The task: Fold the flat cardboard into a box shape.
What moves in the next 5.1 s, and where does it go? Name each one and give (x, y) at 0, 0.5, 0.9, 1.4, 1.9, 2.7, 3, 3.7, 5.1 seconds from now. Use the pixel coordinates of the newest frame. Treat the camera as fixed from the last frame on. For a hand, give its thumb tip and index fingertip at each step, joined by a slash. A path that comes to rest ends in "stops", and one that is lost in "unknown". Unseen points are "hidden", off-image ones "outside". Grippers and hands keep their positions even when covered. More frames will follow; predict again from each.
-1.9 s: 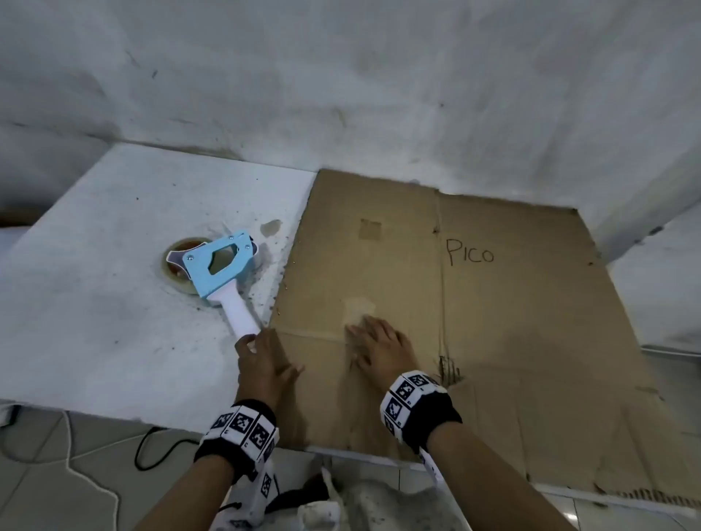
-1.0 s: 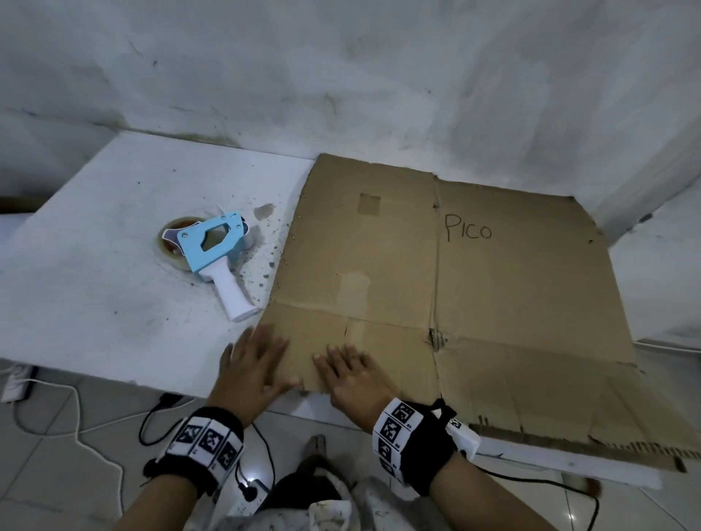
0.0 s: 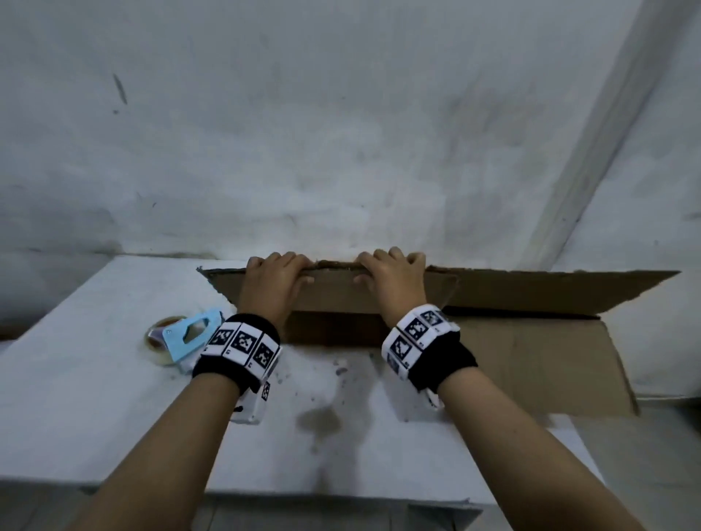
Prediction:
brown cardboard box: (427, 317) (383, 280) (372, 283) (371, 278) (402, 274) (427, 274) (419, 282) (429, 267) (421, 276)
left hand: (314, 267)/(310, 256) (326, 187)/(318, 173) (328, 196)/(335, 168) (347, 190)/(348, 181) (391, 181)/(388, 175) (400, 193)/(393, 189) (396, 187)/(393, 180) (383, 186)/(387, 181) (397, 287)/(380, 251)
right hand: (359, 267)/(358, 257) (384, 216)/(363, 163) (367, 184)/(359, 169) (422, 187)/(412, 176) (472, 203)/(468, 163) (445, 249)/(443, 196) (431, 244)/(430, 229) (443, 145)/(422, 142) (396, 155)/(386, 150)

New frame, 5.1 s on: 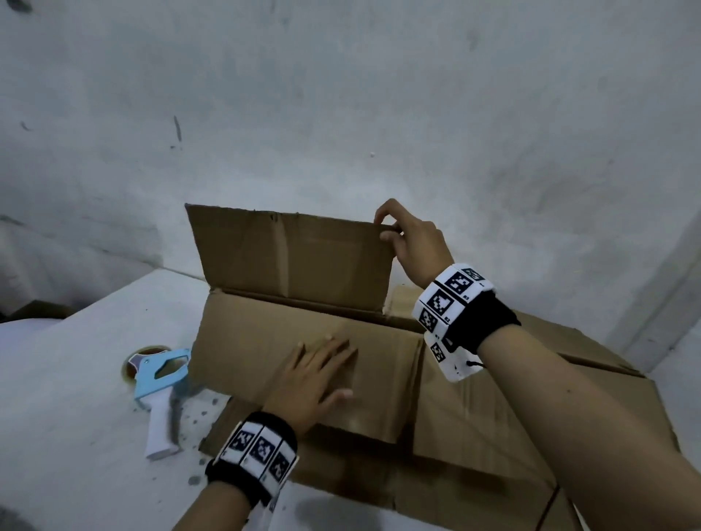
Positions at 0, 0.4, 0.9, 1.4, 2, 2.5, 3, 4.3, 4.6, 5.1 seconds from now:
brown cardboard box: (400, 383) (408, 371) (403, 391) (396, 379) (385, 378) (398, 394) (397, 417) outside (365, 529) outside
left hand: (359, 393)/(355, 338) (340, 345)/(340, 302) (337, 363)/(338, 323) (388, 349)/(388, 313) (352, 345)/(364, 329) (372, 342)/(327, 312) (351, 365)/(300, 332) (256, 424)/(271, 374) (253, 413)/(274, 373) (258, 428)/(278, 387)
right hand: (388, 230)/(377, 222) (395, 240)/(381, 209) (368, 313)/(352, 299) (447, 320)/(437, 304) (592, 367)/(580, 360) (575, 384)/(577, 367) (561, 393)/(553, 394) outside outside/(564, 516) outside/(377, 511)

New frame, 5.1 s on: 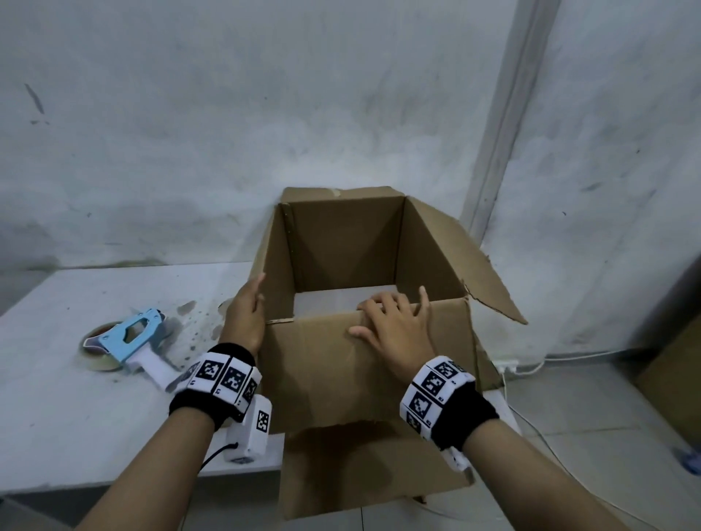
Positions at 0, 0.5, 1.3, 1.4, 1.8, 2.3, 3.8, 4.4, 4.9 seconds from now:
brown cardboard box: (356, 328) (359, 334) (354, 352) (357, 340) (348, 306) (338, 297) (334, 300) (321, 301) (322, 304)
left hand: (264, 290)/(266, 267) (302, 330)/(282, 342) (270, 337)/(283, 327) (284, 318)/(290, 307) (301, 302)/(302, 294) (353, 296)/(350, 293) (277, 301)/(270, 266) (250, 300)/(242, 285) (247, 301)/(240, 288)
right hand: (347, 323)/(355, 310) (383, 329)/(367, 302) (399, 322)/(392, 319) (440, 292)/(427, 286) (431, 255)/(440, 257) (436, 244)/(445, 218) (410, 296)/(432, 288) (433, 262)/(430, 261) (440, 259)/(435, 254)

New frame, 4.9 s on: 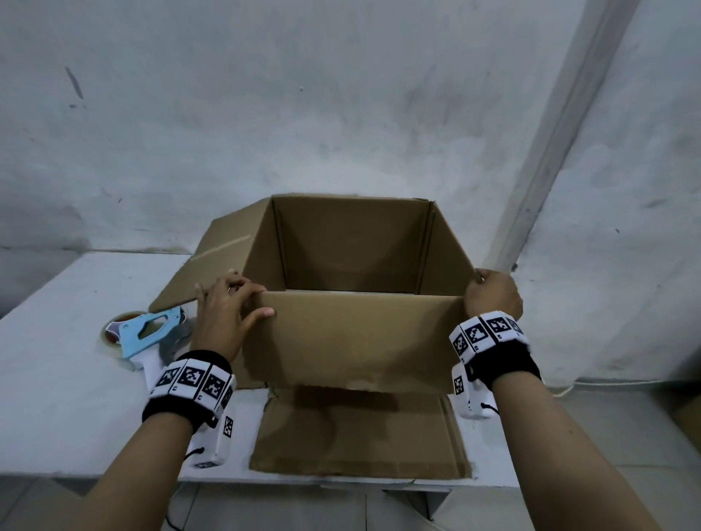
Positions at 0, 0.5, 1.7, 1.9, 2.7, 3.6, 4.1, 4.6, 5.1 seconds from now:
brown cardboard box: (345, 317) (340, 327) (335, 329) (335, 326) (324, 316) (336, 328) (354, 314) (372, 308) (409, 277)
left hand: (267, 308)/(260, 293) (247, 311)/(238, 292) (329, 340)/(316, 286) (240, 304)/(216, 294) (223, 258)/(235, 238) (302, 290)/(290, 275) (461, 292)/(437, 270) (466, 298)/(443, 280) (473, 275)/(448, 272)
right hand: (480, 278)/(473, 271) (466, 287)/(483, 306) (394, 326)/(397, 287) (392, 322)/(395, 289) (219, 221)/(263, 172) (359, 312)/(366, 291) (437, 251)/(435, 249) (437, 214)/(436, 209) (433, 187)/(437, 176)

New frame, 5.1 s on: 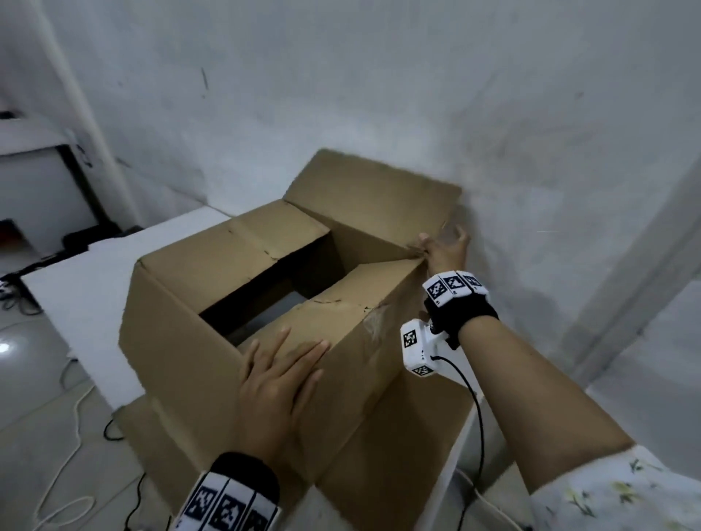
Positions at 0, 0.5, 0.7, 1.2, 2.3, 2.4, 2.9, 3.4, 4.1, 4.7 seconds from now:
brown cardboard box: (290, 328) (286, 340) (290, 335) (291, 329) (303, 329) (302, 327) (306, 325) (315, 331) (333, 346) (352, 341)
left hand: (320, 364)/(327, 345) (320, 357)/(325, 343) (329, 367)/(321, 336) (231, 506)/(233, 402) (205, 357)/(229, 300) (165, 374)/(233, 307) (228, 341)/(257, 314) (228, 359)/(274, 304) (137, 282)/(193, 254) (114, 305)/(133, 292)
right hand: (423, 236)/(450, 224) (396, 272)/(386, 262) (356, 296)/(351, 277) (244, 425)/(242, 374) (300, 316)/(332, 258) (304, 320)/(337, 270) (320, 315)/(347, 294) (323, 318)/(359, 294) (187, 301)/(229, 284) (109, 319)/(120, 296)

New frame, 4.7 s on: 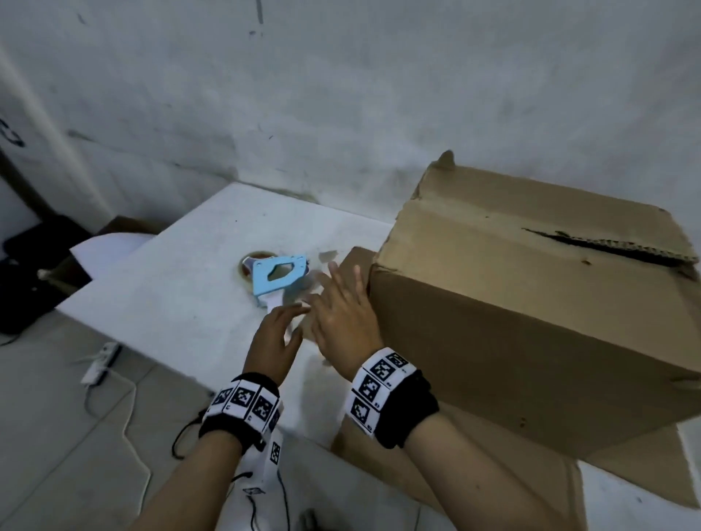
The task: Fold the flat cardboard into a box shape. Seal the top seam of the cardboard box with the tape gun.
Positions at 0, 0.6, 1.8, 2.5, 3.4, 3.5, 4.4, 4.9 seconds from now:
blue and white tape gun: (276, 276) (272, 276) (291, 76) (495, 65) (421, 109) (408, 119) (474, 149) (467, 173)
left hand: (301, 326)/(307, 306) (228, 334)/(225, 320) (224, 122)/(258, 143) (387, 100)/(410, 115) (354, 148)/(365, 142) (344, 147)/(353, 149) (403, 187)/(383, 183) (406, 200)/(393, 200)
right hand: (313, 346)/(311, 314) (258, 313)/(285, 301) (301, 110)/(303, 134) (487, 133)/(480, 138) (425, 164)/(443, 171) (417, 167)/(435, 180) (490, 182)/(493, 182) (483, 204)/(493, 207)

